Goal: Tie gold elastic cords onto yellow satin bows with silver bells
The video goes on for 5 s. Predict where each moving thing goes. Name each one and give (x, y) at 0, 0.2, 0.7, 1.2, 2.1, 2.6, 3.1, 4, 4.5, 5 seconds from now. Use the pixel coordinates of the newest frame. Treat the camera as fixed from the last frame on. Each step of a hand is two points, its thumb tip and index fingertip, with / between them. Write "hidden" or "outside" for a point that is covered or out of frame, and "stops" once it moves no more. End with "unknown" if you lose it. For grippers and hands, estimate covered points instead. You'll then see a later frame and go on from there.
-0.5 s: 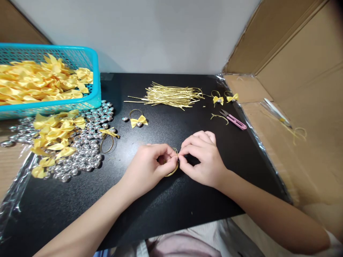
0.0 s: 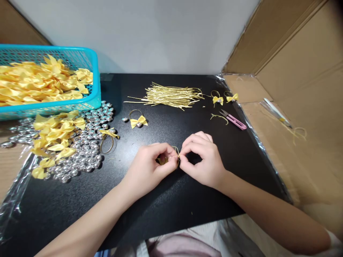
right hand: (182, 154)/(185, 161) (182, 154)/(184, 161) (185, 150)/(181, 151) (178, 155)/(181, 159) (182, 153)/(185, 157) (181, 153)/(185, 157) (181, 159)/(184, 159) stops

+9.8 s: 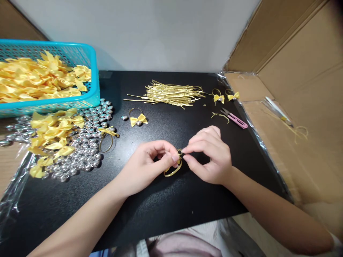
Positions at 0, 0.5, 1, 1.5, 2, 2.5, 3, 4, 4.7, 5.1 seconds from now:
right hand: (185, 152)/(185, 156) (185, 153)/(185, 158) (183, 151)/(186, 157) (183, 155)/(184, 159) (182, 154)/(184, 161) (183, 153)/(185, 160) (182, 153)/(180, 154) (184, 157)/(189, 163) (182, 157)/(181, 160) (180, 153)/(182, 160)

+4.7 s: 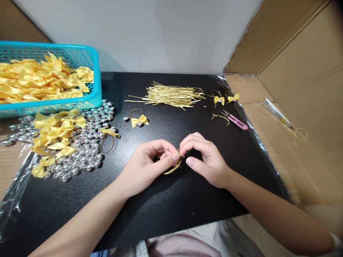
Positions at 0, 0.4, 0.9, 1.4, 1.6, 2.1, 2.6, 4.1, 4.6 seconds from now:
left hand: (180, 156)/(176, 162) (180, 157)/(177, 162) (180, 158)/(177, 163) (178, 156)/(178, 158) (176, 153)/(177, 154) (175, 152)/(176, 155) (175, 153)/(177, 154) (182, 155)/(179, 161) (182, 154)/(178, 161)
right hand: (183, 158)/(182, 161) (181, 154)/(183, 161) (179, 156)/(181, 161) (179, 156)/(178, 159) (178, 157)/(174, 156) (178, 157)/(174, 159) (180, 156)/(176, 159) (183, 151)/(186, 158) (186, 153)/(188, 157)

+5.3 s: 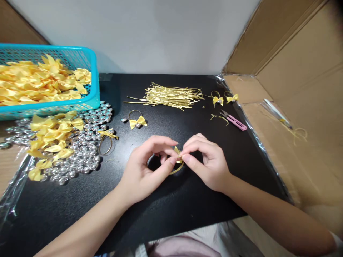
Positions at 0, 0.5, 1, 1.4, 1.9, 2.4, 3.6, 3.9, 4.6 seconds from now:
yellow satin bow with gold cord loop: (177, 162) (180, 164) (179, 166) (179, 169) (180, 170) (179, 167) (175, 169) (175, 170) (176, 177)
left hand: (176, 158)/(177, 148) (179, 161)/(178, 158) (178, 161)/(174, 167) (179, 163)/(176, 168) (180, 164)/(176, 170) (178, 163)/(175, 165) (181, 165)/(174, 166) (180, 162)/(172, 165) (182, 170)/(174, 170)

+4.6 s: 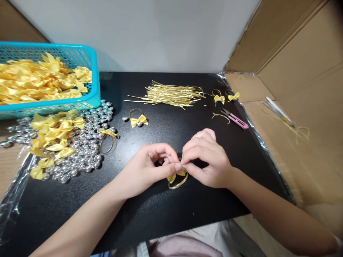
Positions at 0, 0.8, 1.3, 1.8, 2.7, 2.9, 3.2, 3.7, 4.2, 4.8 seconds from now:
yellow satin bow with gold cord loop: (178, 176) (177, 180) (177, 183) (176, 177) (177, 171) (176, 170) (177, 168) (175, 175) stops
left hand: (184, 169)/(176, 169) (183, 170)/(176, 174) (185, 174)/(177, 177) (182, 163)/(178, 172) (172, 164)/(175, 173) (175, 163)/(174, 171) (175, 163)/(175, 167) (180, 166)/(176, 173) (179, 168)/(178, 173) (176, 166)/(178, 172)
right hand: (182, 159)/(185, 166) (179, 168)/(185, 168) (181, 166)/(186, 171) (181, 165)/(187, 170) (180, 162)/(183, 167) (181, 161)/(184, 166) (185, 161)/(182, 160) (182, 157)/(180, 162) (181, 159)/(183, 163) (184, 157)/(185, 163)

